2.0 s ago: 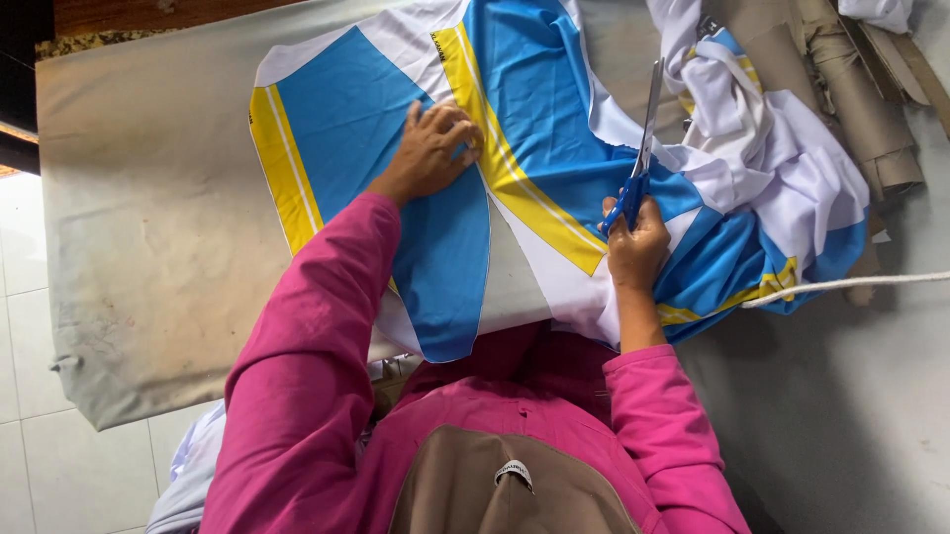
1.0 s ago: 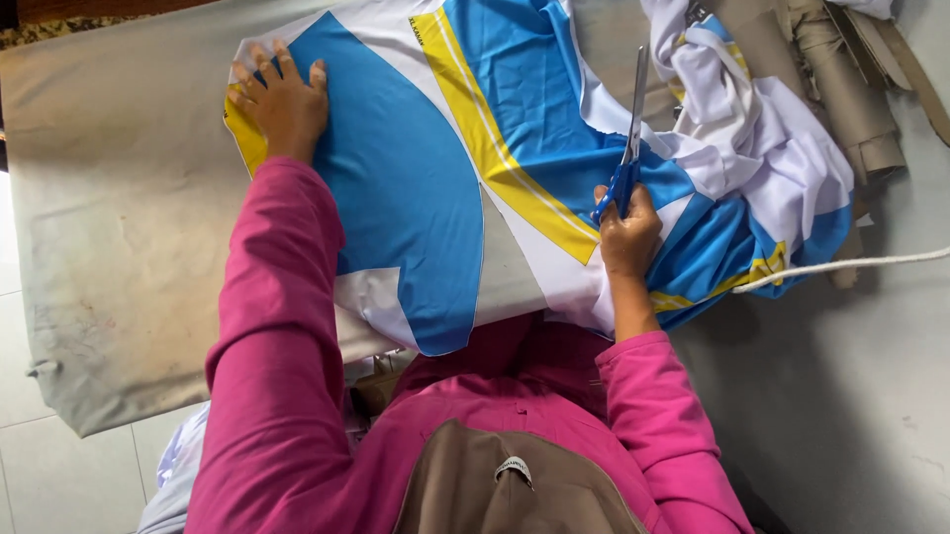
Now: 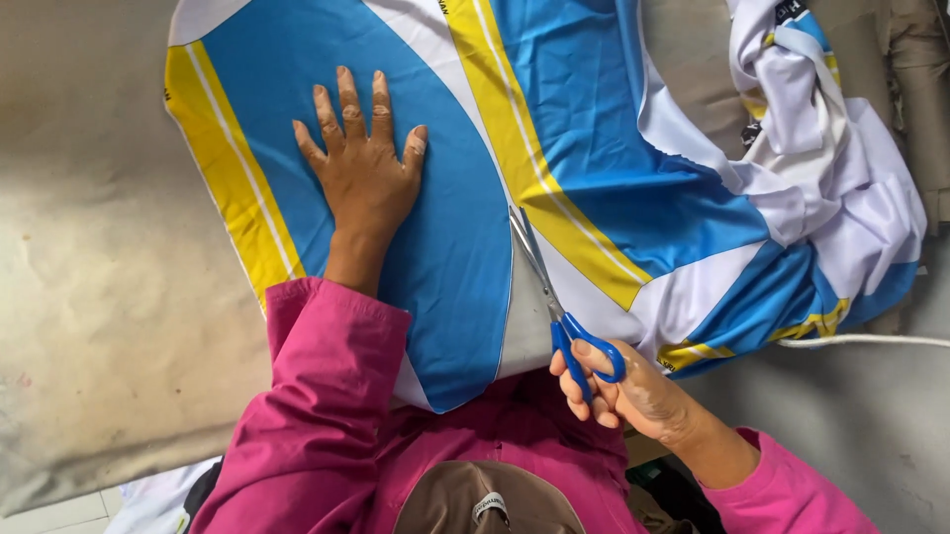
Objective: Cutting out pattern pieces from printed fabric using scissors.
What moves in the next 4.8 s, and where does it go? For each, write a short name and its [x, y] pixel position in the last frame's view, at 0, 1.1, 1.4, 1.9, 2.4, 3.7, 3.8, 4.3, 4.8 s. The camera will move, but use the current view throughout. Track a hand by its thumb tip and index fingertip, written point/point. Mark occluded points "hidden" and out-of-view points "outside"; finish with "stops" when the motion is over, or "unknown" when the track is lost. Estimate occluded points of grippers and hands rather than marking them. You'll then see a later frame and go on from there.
blue-handled scissors: [555, 307] [542, 278] [537, 258] [537, 258] [534, 256] [522, 206] [519, 203] [516, 194] [512, 186]
left hand: [421, 128]/[379, 74] [423, 126]/[378, 71] [423, 125]/[378, 70] [423, 125]/[378, 72] [420, 125]/[376, 71] [417, 127]/[373, 72] [417, 128]/[373, 72] [458, 154]/[412, 88] [463, 159]/[405, 88]
right hand: [578, 341]/[554, 371] [549, 322]/[548, 345] [547, 293]/[540, 319] [545, 296]/[543, 317] [541, 294]/[541, 314] [538, 237]/[531, 268] [536, 234]/[530, 263] [532, 224]/[530, 252] [524, 218]/[526, 245]

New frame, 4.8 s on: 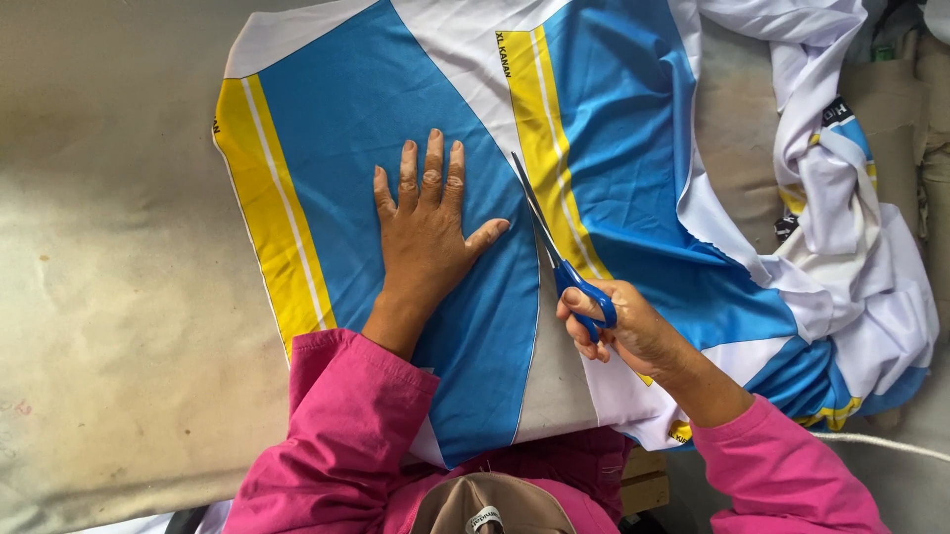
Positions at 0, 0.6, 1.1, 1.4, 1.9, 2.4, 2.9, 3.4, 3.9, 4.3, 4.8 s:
blue-handled scissors: [555, 255] [561, 241] [552, 224] [554, 225] [544, 206] [540, 200] [524, 174] [525, 171] [508, 151] [509, 153] [491, 129]
right hand: [565, 291]/[561, 315] [572, 270]/[567, 299] [567, 254]/[562, 284] [566, 259]/[568, 288] [559, 239]/[560, 263] [548, 234]/[561, 259] [538, 202]/[540, 232] [537, 204]/[550, 230] [519, 179]/[530, 210] [519, 185]/[533, 210] [499, 156]/[514, 191]

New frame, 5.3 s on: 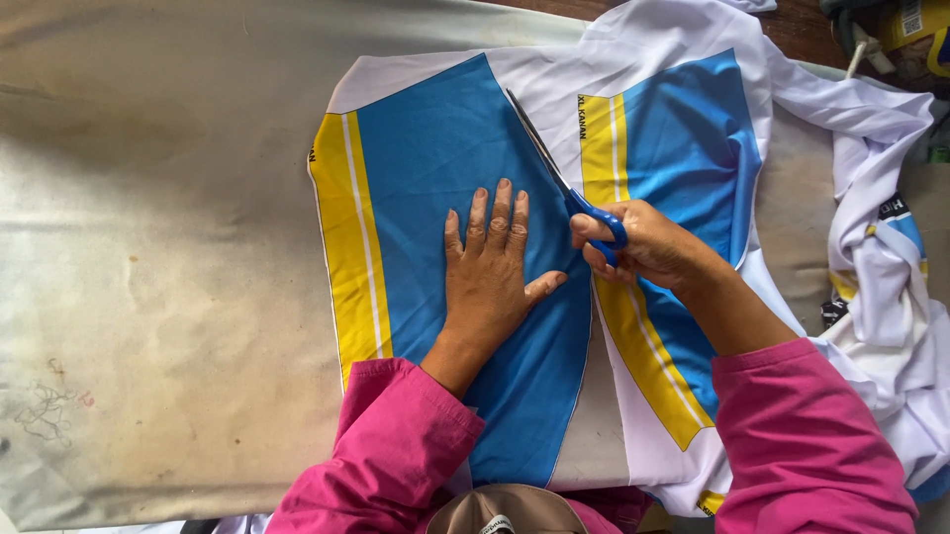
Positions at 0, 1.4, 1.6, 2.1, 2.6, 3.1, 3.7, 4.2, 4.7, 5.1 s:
blue-handled scissors: [566, 188] [494, 142] [489, 140] [514, 157] [794, 483] outside hidden hidden hidden hidden
blue and yellow sleeve piece: [454, 260] [454, 260] [454, 260] [454, 260] [454, 260] [469, 289] [477, 445] [415, 437] [451, 362] [416, 329]
large printed fabric sheet: [787, 326] [787, 326] [787, 326] [787, 326] [787, 326] [837, 321] [934, 496] stops
right hand: [572, 219]/[578, 248] [541, 179]/[551, 210] [538, 180]/[547, 211] [552, 174]/[556, 204] [666, 342]/[691, 328] [835, 325]/[850, 328] [651, 314]/[650, 331] [614, 346]/[615, 346] [845, 342]/[925, 313] [631, 389]/[655, 363]

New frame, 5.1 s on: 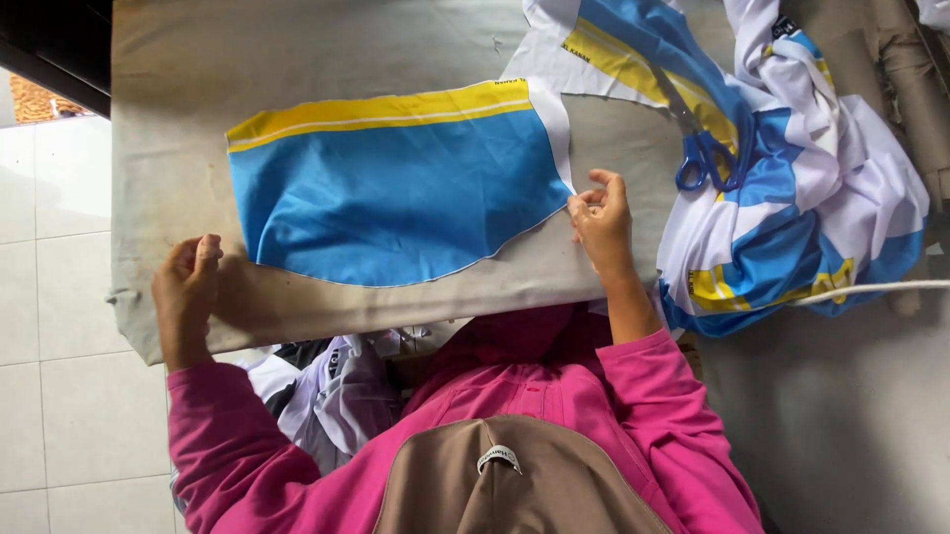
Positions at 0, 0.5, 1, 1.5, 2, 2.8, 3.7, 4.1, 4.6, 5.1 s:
blue-handled scissors: [690, 126] [690, 126] [690, 126] [690, 125] [695, 133] [540, 320] [536, 307] [535, 304] [532, 295] [529, 292]
blue and yellow sleeve piece: [398, 181] [391, 181] [396, 179] [389, 195] [356, 201] stops
left hand: [211, 240]/[218, 245] [280, 260]/[263, 270] [288, 255]/[275, 239] [237, 242]/[221, 218] [186, 228]/[179, 237] [468, 213]/[459, 176] [464, 211]/[458, 175] [479, 227]/[473, 189] stops
right hand: [572, 200]/[589, 177] [576, 198]/[573, 193] [578, 193]/[571, 193] [684, 169]/[700, 150] [706, 170]/[692, 171] [558, 353]/[539, 373] [536, 341]/[538, 353] [530, 336]/[538, 354] [531, 325]/[536, 343] [524, 323]/[529, 340]

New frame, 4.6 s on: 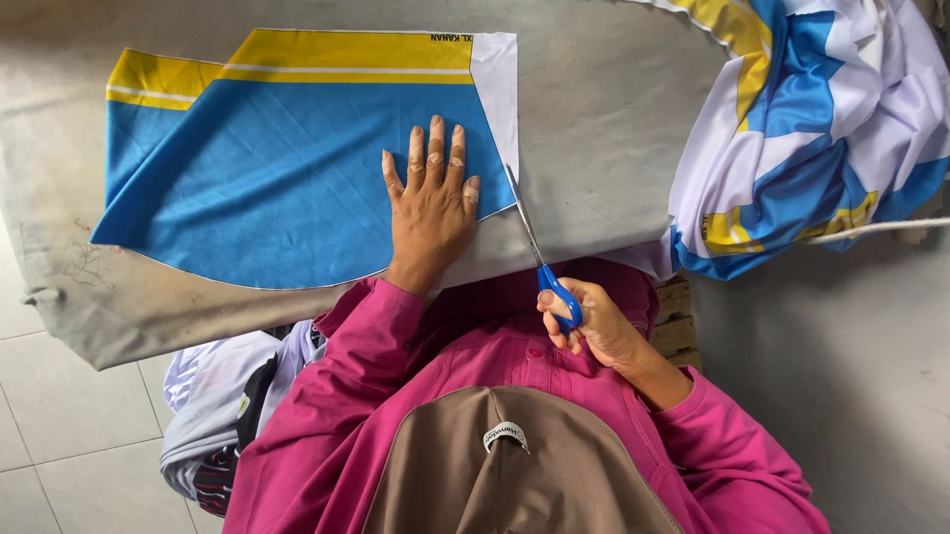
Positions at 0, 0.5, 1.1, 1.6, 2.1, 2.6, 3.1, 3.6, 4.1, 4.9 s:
blue-handled scissors: [539, 258] [535, 255] [529, 237] [526, 231] [521, 225] [514, 204] [511, 197] [506, 183] [500, 168] [493, 157]
right hand: [539, 290]/[543, 308] [531, 290]/[536, 306] [526, 272]/[531, 289] [521, 263]/[528, 283] [516, 257]/[526, 276] [515, 232]/[519, 255] [516, 222]/[519, 247] [507, 209]/[513, 234] [501, 189]/[504, 217] [494, 180]/[498, 210]

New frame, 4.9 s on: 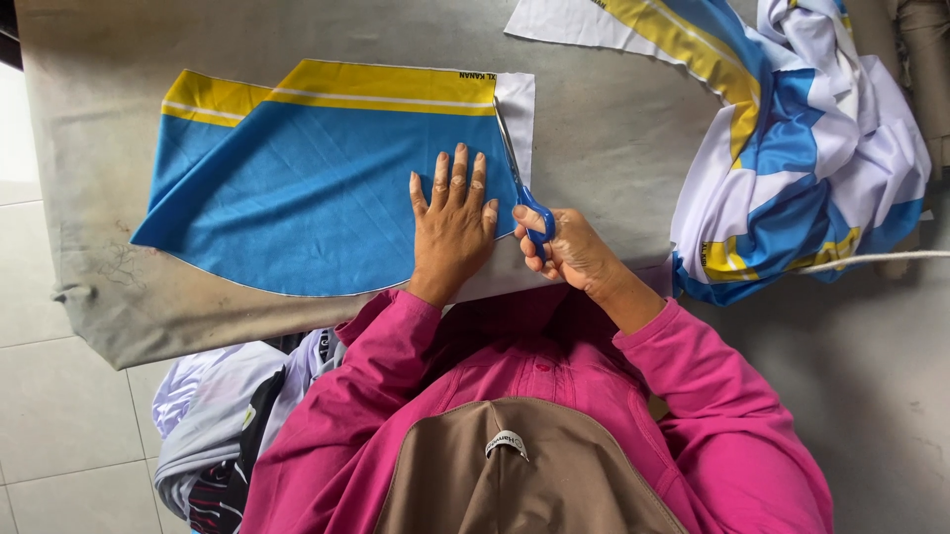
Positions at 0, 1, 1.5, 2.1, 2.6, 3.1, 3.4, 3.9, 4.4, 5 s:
blue-handled scissors: [518, 181] [508, 183] [497, 173] [487, 157] [487, 150] [485, 146] [488, 146] [637, 105] [643, 117] [643, 117]
blue and yellow sleeve piece: [338, 174] [336, 174] [329, 172] [321, 168] [321, 168] [321, 168] [321, 168] [336, 175] [345, 187] [389, 311]
small white fabric scrap: hidden [521, 131] [521, 131] [521, 131] [521, 131] [521, 131] [521, 131] [521, 131] [548, 229] hidden
left hand: [491, 203]/[483, 158] [463, 126]/[458, 77] [458, 129]/[453, 83] [456, 132]/[450, 84] [456, 132]/[450, 84] [456, 132]/[450, 84] [455, 133]/[449, 85] [428, 128]/[427, 100] [355, 224]/[332, 221] [340, 344]/[347, 349]
right hand: [515, 203]/[517, 231] [497, 208]/[502, 235] [484, 201]/[486, 229] [480, 183]/[477, 213] [477, 175]/[473, 206] [476, 170]/[473, 201] [482, 172]/[479, 200] [611, 151]/[638, 122] [560, 195]/[562, 214] [609, 161]/[596, 171]

